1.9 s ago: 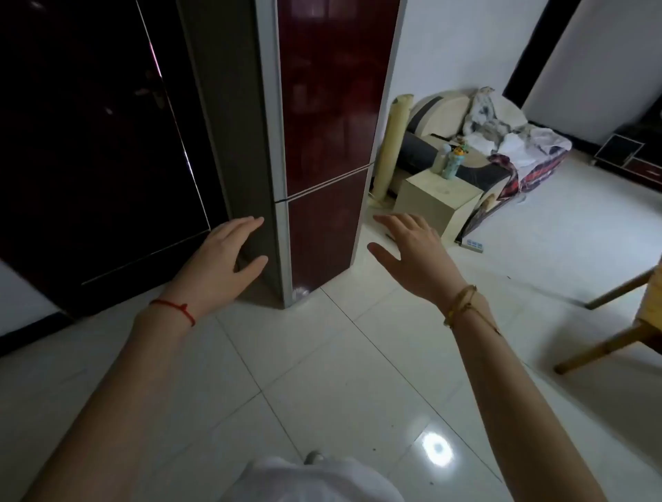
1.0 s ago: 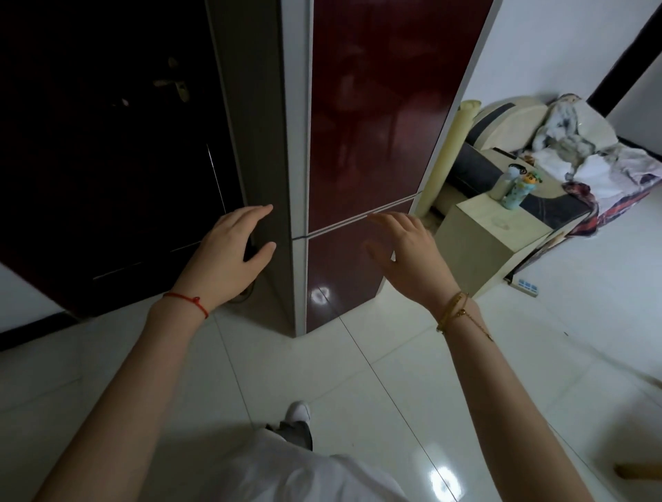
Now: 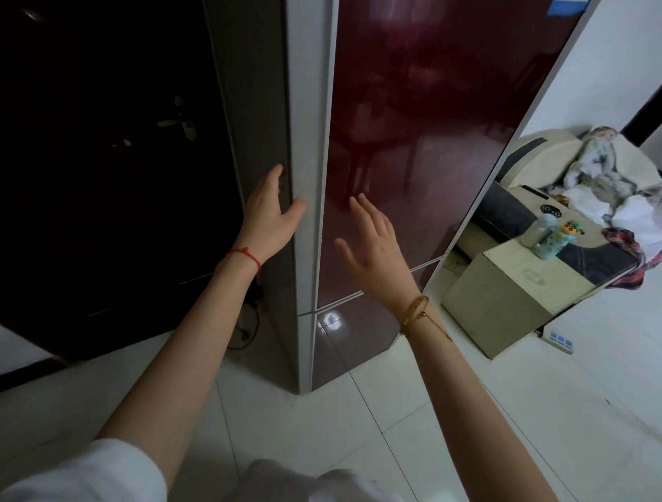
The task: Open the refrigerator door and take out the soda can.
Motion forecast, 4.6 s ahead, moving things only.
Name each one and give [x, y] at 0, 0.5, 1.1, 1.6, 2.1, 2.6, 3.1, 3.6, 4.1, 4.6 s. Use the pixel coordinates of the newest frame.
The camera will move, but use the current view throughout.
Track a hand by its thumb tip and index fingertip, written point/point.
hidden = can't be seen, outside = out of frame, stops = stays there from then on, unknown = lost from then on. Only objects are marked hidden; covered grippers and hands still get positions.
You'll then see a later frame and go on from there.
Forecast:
dark red upper refrigerator door: [424, 140] [424, 140] [423, 162] [448, 184] [496, 199] [565, 225] [605, 219] [605, 196] [593, 175] [581, 154]
left hand: [304, 195]/[279, 163] [293, 190]/[286, 168] [330, 228]/[332, 210] [405, 276]/[406, 257] [493, 317]/[505, 298] [566, 341]/[616, 324] outside outside outside outside
right hand: [338, 239]/[354, 198] [327, 233]/[342, 192] [348, 269]/[377, 227] [399, 307]/[446, 272] [477, 339]/[532, 310] [581, 370]/[661, 356] outside outside outside outside

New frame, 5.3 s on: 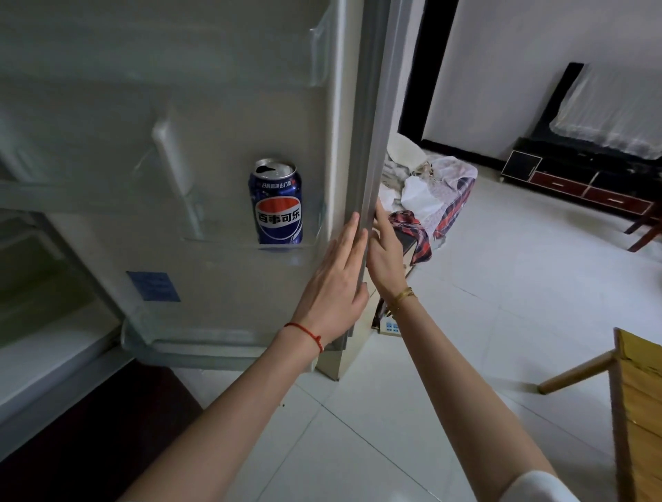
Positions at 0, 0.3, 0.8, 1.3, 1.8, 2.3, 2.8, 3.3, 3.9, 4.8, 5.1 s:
dark red upper refrigerator door: [222, 171] [217, 168] [220, 171] [229, 169] [227, 163] [245, 186] [258, 207] [231, 286] outside outside outside
blue Pepsi can: [276, 203] [276, 203] [276, 203] [229, 197] [203, 174] [192, 205] [174, 267] [150, 328] [51, 423] outside outside
left hand: [366, 279]/[364, 227] [369, 254]/[368, 205] [308, 195]/[240, 167] [309, 191]/[266, 177] [309, 169]/[259, 148] [333, 222]/[289, 191] [308, 336]/[245, 303] outside unknown
right hand: [372, 233]/[377, 200] [371, 220]/[375, 192] [370, 215]/[374, 188] [373, 216]/[376, 191] [375, 220]/[377, 193] [379, 240]/[379, 212] [383, 266]/[374, 254] [343, 369]/[340, 352] outside outside outside

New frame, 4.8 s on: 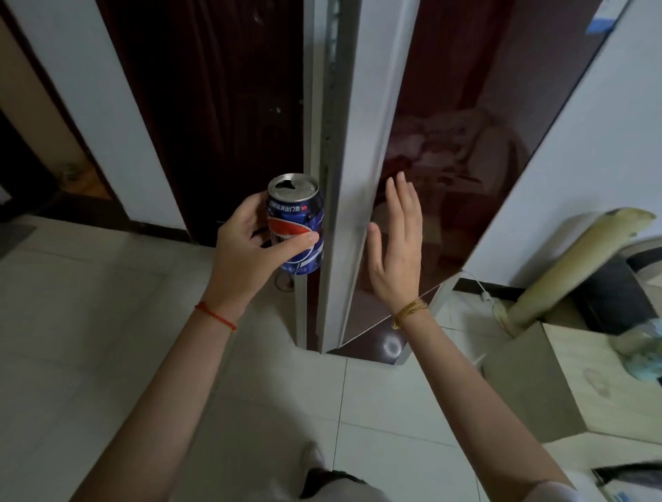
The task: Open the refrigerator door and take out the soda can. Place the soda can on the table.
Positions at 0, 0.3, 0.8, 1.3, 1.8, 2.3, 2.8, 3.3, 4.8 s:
dark red upper refrigerator door: [450, 155] [430, 124] [403, 99] [392, 88] [387, 91] [387, 91] [387, 91] [387, 91] hidden
blue Pepsi can: [296, 224] [281, 188] [272, 151] [267, 128] [269, 123] [273, 124] [296, 148] [338, 193] outside
left hand: [310, 240]/[288, 199] [296, 200]/[275, 169] [286, 158]/[266, 137] [280, 139]/[267, 110] [278, 133]/[271, 107] [281, 135]/[278, 108] [298, 156]/[306, 136] [328, 202]/[347, 182] outside
right hand: [375, 219]/[394, 182] [351, 191]/[357, 154] [330, 157]/[331, 125] [313, 138]/[323, 109] [318, 124]/[323, 104] [318, 149]/[315, 159] [328, 180]/[307, 181] [361, 229]/[338, 224] outside

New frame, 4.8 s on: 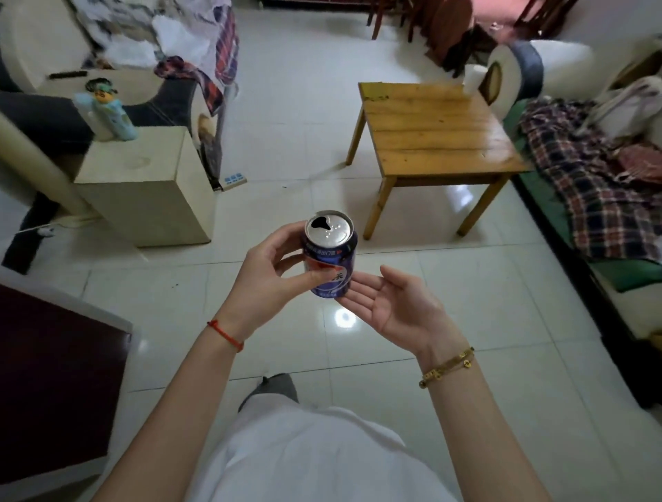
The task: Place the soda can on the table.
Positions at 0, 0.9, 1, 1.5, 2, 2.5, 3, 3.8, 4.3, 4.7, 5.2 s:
blue Pepsi can: [330, 255] [503, 137] [513, 129] [567, 105] [614, 66] [578, 53] [527, 38] [481, 100] [472, 120] stops
left hand: [334, 276]/[319, 229] [508, 146]/[505, 117] [519, 134]/[515, 109] [573, 112]/[571, 86] [627, 70]/[615, 48] [584, 58]/[576, 40] [535, 43]/[524, 28] [488, 103]/[477, 95] [480, 123]/[468, 117] [482, 124]/[470, 115] [480, 109]/[470, 104]
right hand: [374, 267]/[338, 277] [521, 169]/[490, 171] [529, 162]/[499, 165] [574, 138]/[545, 143] [608, 99]/[581, 109] [578, 77]/[558, 86] [534, 60]/[523, 61] [490, 111]/[480, 112] [481, 127]/[475, 127] [483, 125]/[476, 128] [503, 110]/[498, 108]

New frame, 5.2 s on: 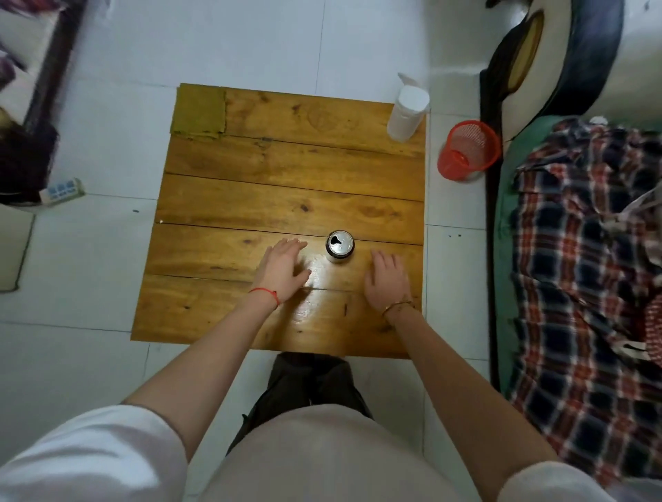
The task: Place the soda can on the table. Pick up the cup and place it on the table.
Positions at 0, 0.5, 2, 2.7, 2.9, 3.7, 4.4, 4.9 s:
left hand: [308, 269]/[304, 241] [257, 300]/[253, 265] outside outside outside outside outside outside
right hand: [368, 271]/[375, 248] [360, 283]/[361, 247] outside outside outside outside outside outside

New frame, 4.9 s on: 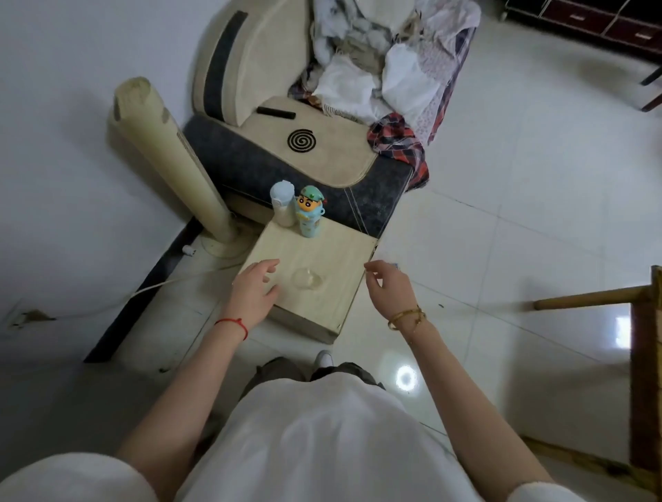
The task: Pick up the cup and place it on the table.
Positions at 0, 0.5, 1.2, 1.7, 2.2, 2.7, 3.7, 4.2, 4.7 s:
clear plastic cup: [306, 278] [306, 278] [314, 282] [318, 277] [326, 256] [353, 260] [579, 484] outside outside
left hand: [276, 287]/[278, 261] [287, 283]/[286, 257] [314, 294]/[310, 268] [319, 283]/[314, 265] [326, 267]/[321, 240] [349, 275]/[350, 242] outside/[612, 482] outside outside
right hand: [370, 274]/[365, 267] [359, 276]/[350, 273] [335, 290]/[328, 285] [335, 283]/[327, 281] [342, 267]/[333, 268] [369, 281]/[357, 277] outside outside outside

